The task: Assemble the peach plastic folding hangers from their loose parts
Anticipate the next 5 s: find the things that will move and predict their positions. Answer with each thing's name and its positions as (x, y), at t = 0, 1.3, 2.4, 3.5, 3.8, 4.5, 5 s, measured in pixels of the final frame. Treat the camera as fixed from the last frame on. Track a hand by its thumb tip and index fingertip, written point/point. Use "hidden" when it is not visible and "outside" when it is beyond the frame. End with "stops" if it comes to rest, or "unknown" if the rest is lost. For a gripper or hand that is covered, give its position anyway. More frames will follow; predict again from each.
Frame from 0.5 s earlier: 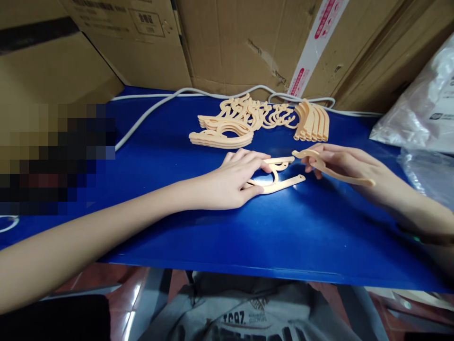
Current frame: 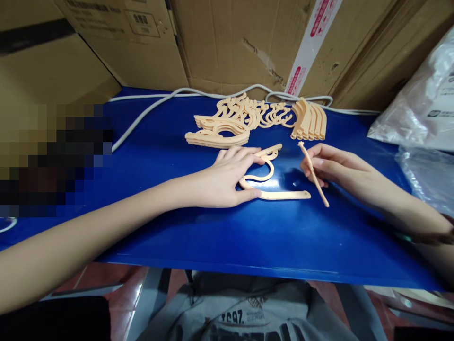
peach hanger body with hook: (261, 178) (264, 171) (269, 171) (267, 171) (270, 174) stops
curved peach hanger arm: (314, 175) (300, 162) (305, 177) (303, 176) (304, 179) (302, 181) (301, 183)
left hand: (261, 193)/(268, 165) (263, 183)/(268, 180) (269, 185)/(266, 182) (270, 185)/(265, 183) (272, 188)/(270, 185) (269, 188)/(268, 185) (270, 186)/(267, 188)
right hand: (308, 161)/(306, 168) (304, 161)/(298, 172) (291, 180)/(290, 187) (291, 178)/(295, 188) (290, 181)/(298, 193) (289, 182)/(298, 189) (292, 185)/(298, 184)

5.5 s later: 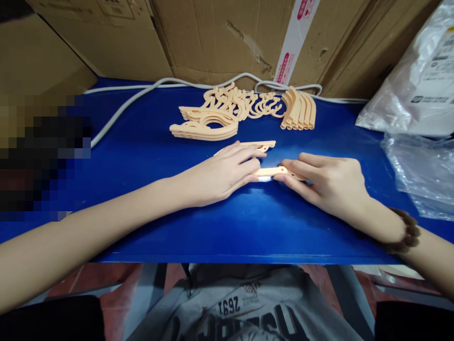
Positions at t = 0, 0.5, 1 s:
right hand: (281, 175)/(281, 168) (278, 177)/(298, 184) (277, 180)/(304, 188)

